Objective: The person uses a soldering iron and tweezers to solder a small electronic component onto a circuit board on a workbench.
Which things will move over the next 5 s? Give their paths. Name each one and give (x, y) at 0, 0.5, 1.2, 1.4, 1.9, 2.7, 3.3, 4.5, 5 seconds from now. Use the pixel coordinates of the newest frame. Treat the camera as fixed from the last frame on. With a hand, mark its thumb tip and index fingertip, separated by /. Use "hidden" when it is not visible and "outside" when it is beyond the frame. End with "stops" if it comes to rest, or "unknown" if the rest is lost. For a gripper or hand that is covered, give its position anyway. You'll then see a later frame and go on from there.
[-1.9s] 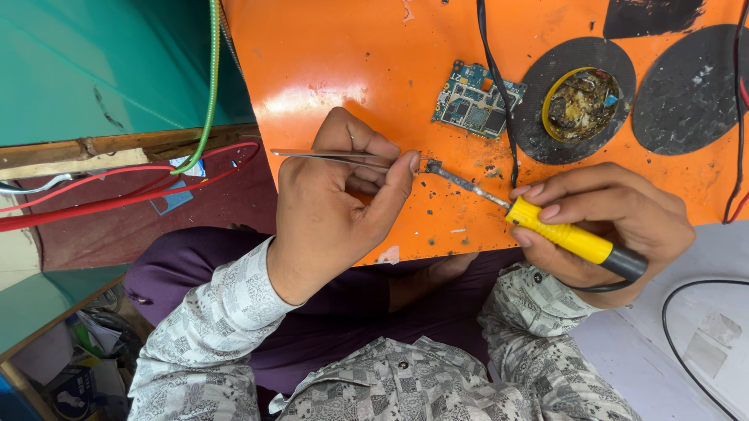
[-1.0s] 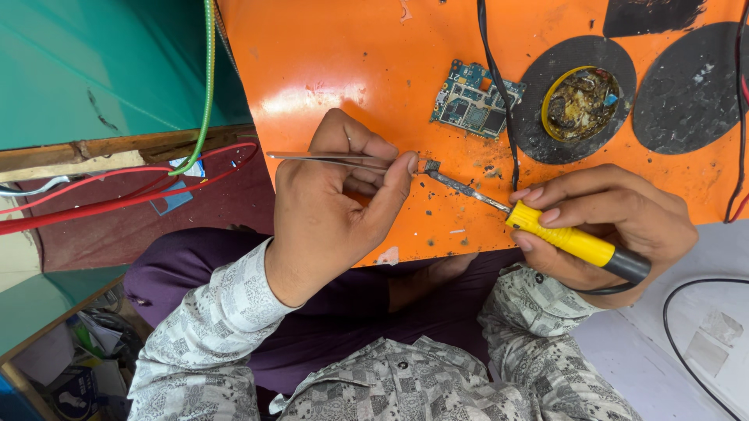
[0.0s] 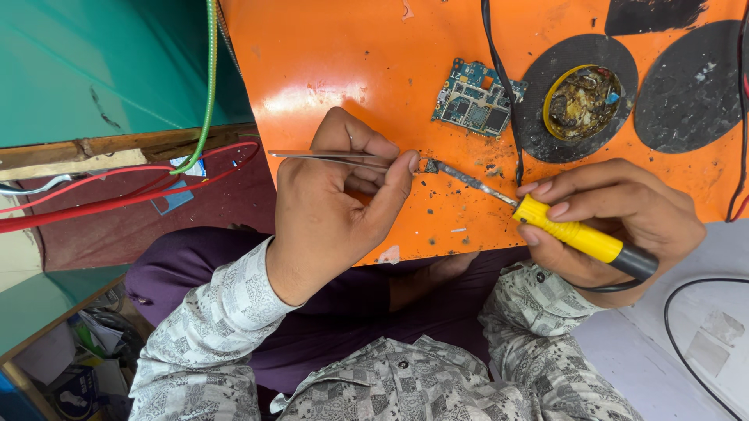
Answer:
yellow soldering iron: (556, 226) (556, 227) (560, 227) (560, 227) (561, 229) (556, 228) (547, 218) (551, 154) (551, 134)
metal tweezers: (346, 159) (349, 158) (349, 160) (347, 159) (348, 161) (345, 159) (321, 145) hidden (380, 231)
worn wooden drawer: hidden hidden hidden hidden hidden hidden hidden (408, 233) (432, 194)
left hand: (412, 158)/(390, 163) (412, 157)/(391, 163) (411, 159)/(391, 165) (412, 158)/(394, 164) (411, 159)/(389, 163) (410, 158)/(392, 165) (383, 140)/(354, 126) (362, 313)/(371, 304) (393, 230)/(371, 196)
right hand: (518, 225)/(554, 205) (520, 226)/(557, 208) (520, 226)/(559, 208) (520, 227)/(559, 210) (521, 227)/(561, 207) (518, 226)/(557, 209) (514, 215)/(543, 202) (519, 148)/(557, 132) (518, 130)/(553, 115)

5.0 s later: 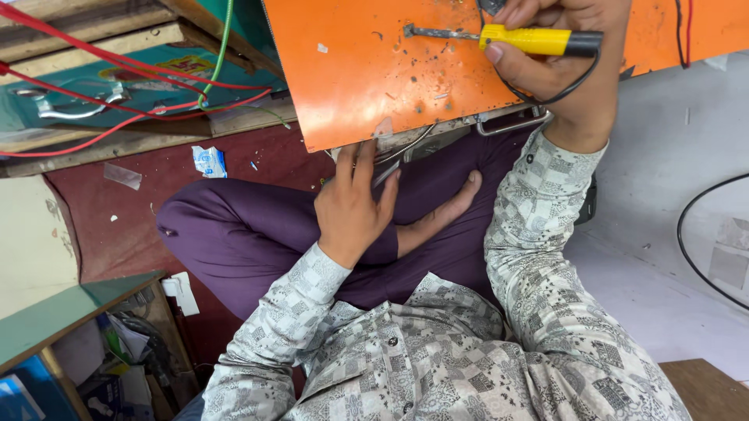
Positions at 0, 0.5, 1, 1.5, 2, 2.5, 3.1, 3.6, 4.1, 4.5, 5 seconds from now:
yellow soldering iron: (518, 40) (514, 41) (509, 45) (509, 47) (512, 42) (511, 48) (523, 42) (563, 40) (550, 3) (535, 19) (570, 24)
metal tweezers: (384, 175) (389, 165) (377, 176) (377, 188) (286, 168) (290, 139) (219, 208) (304, 41) (331, 44) (356, 51) (286, 51)
clear flux syringe: hidden hidden hidden hidden hidden hidden (265, 186) (363, 36) (402, 43) (439, 51) (488, 47)
worn wooden drawer: (427, 133) (428, 134) (441, 139) (449, 143) (443, 141) stops
left hand: (395, 176)/(373, 140) (404, 172)/(369, 141) (396, 177)/(368, 148) (398, 188)/(370, 152) (332, 156)/(297, 134) (344, 141)/(321, 125) (265, 197)/(244, 193) (339, 42)/(339, 12) (382, 52)/(377, 16) (405, 71)/(392, 25) (297, 59)/(316, 45)
right hand: (490, 43)/(516, 21) (485, 49)/(511, 29) (481, 52)/(507, 31) (483, 53)/(509, 36) (485, 48)/(511, 31) (482, 50)/(509, 27) (496, 45)/(533, 19) (560, 77)/(583, 2) (475, 94)/(549, 6) (464, 71)/(535, 18) (476, 67)/(562, 30)

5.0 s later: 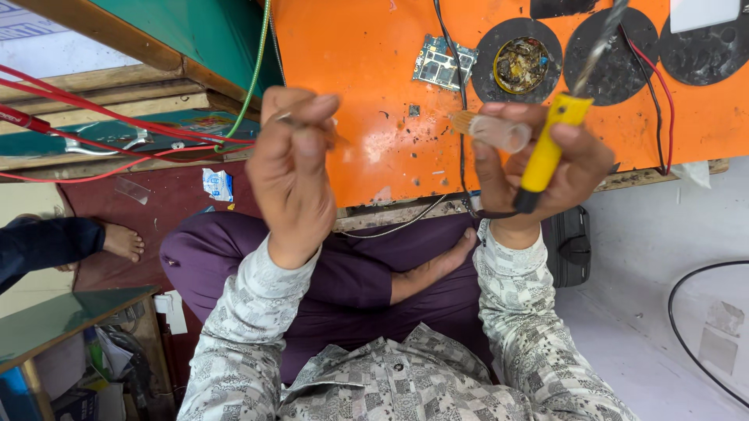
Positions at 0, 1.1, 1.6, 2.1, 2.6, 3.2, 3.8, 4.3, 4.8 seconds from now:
yellow soldering iron: (564, 120) (475, 151) (534, 105) (506, 106) (496, 111) (495, 114) (509, 123) (570, 109) (567, 117)
metal tweezers: (307, 124) (416, 247) (540, 147) (516, 143) (499, 131) (490, 142) (406, 161) (250, 243) (290, 232)
clear flux syringe: (489, 130) (426, 152) hidden hidden hidden hidden hidden (315, 231) hidden
left hand: (315, 133)/(334, 119) (452, 237)/(441, 207) (501, 160)/(519, 128) (482, 150)/(512, 118) (474, 142)/(499, 117) (471, 144)/(490, 121) (417, 148)/(413, 123) (241, 248)/(236, 238) (300, 225)/(294, 220)
right hand: (478, 145)/(557, 125) (427, 166)/(461, 157) (487, 144)/(532, 128) (470, 135)/(507, 120) (464, 136)/(504, 126) (463, 138)/(504, 126) (461, 138)/(510, 130) (509, 135)/(572, 116) (521, 149)/(576, 118)

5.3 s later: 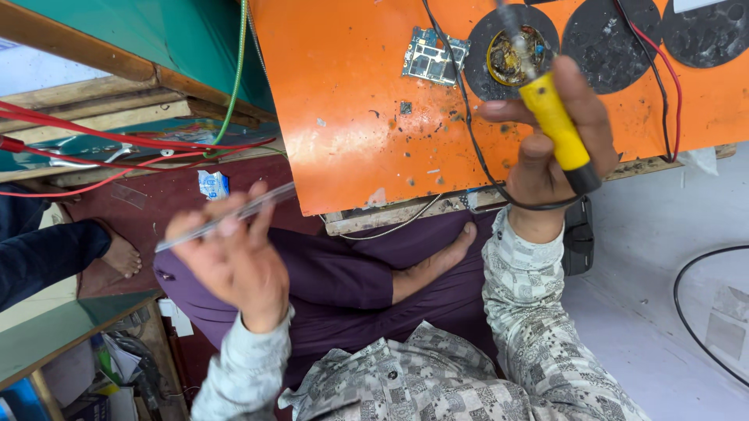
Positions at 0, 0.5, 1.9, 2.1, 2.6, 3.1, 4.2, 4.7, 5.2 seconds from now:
yellow soldering iron: (547, 103) (534, 163) (517, 177) (516, 177) (516, 177) (515, 178) (515, 179) (508, 176) (508, 174)
metal tweezers: (228, 218) (325, 97) (349, 116) (349, 119) (346, 117) stops
left hand: (227, 221)/(204, 211) (346, 99)/(316, 83) (385, 129)/(343, 100) (388, 131)/(342, 92) (385, 129)/(339, 93) (379, 122)/(338, 104) stops
right hand: (534, 152)/(564, 72) (513, 164)/(522, 134) (499, 174)/(504, 151) (499, 175)/(504, 152) (499, 175)/(504, 153) (499, 176)/(502, 153) (498, 180)/(501, 156) (492, 177)/(497, 152) (492, 174)/(498, 148)

